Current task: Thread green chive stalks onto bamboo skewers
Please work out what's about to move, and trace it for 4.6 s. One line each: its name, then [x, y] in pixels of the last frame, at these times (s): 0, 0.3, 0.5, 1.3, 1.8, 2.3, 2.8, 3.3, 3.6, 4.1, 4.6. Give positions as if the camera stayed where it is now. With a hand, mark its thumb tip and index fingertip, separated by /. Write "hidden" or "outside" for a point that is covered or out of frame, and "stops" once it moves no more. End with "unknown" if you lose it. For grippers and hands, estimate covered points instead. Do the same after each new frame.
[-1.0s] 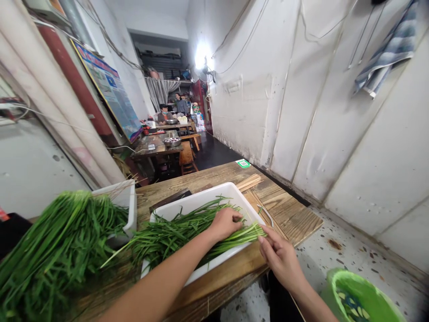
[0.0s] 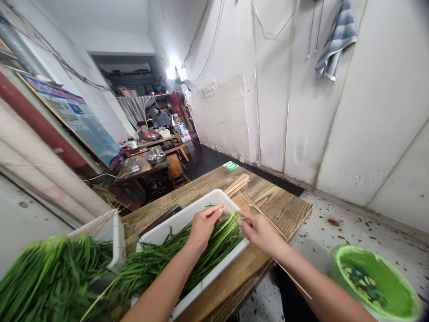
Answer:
bamboo skewer: [279, 264] [279, 264] [279, 264] [280, 264] [280, 268] [280, 269] [280, 269] [280, 268] [280, 268] [279, 268] [286, 294]
small bunch of green chive stalks: [221, 234] [221, 235] [221, 235] [221, 235] [223, 237] [222, 238] [222, 238] [222, 238] [222, 238] [222, 239] [230, 245]
left hand: [224, 208]/[224, 204] [223, 208]/[224, 205] [223, 208]/[224, 205] [222, 209]/[223, 204] [230, 213]/[232, 210] [226, 209]/[227, 207] [225, 209]/[227, 206] [224, 209]/[226, 205] [224, 209]/[227, 206] [229, 215]/[233, 211] [236, 223]/[238, 223]
right hand: [237, 222]/[230, 220] [238, 221]/[230, 219] [238, 222]/[230, 220] [238, 222]/[229, 220] [239, 222]/[231, 218] [241, 225]/[232, 221] [240, 224]/[231, 222] [239, 224]/[231, 221] [240, 224]/[231, 220] [240, 222]/[232, 219] [255, 245]/[249, 229]

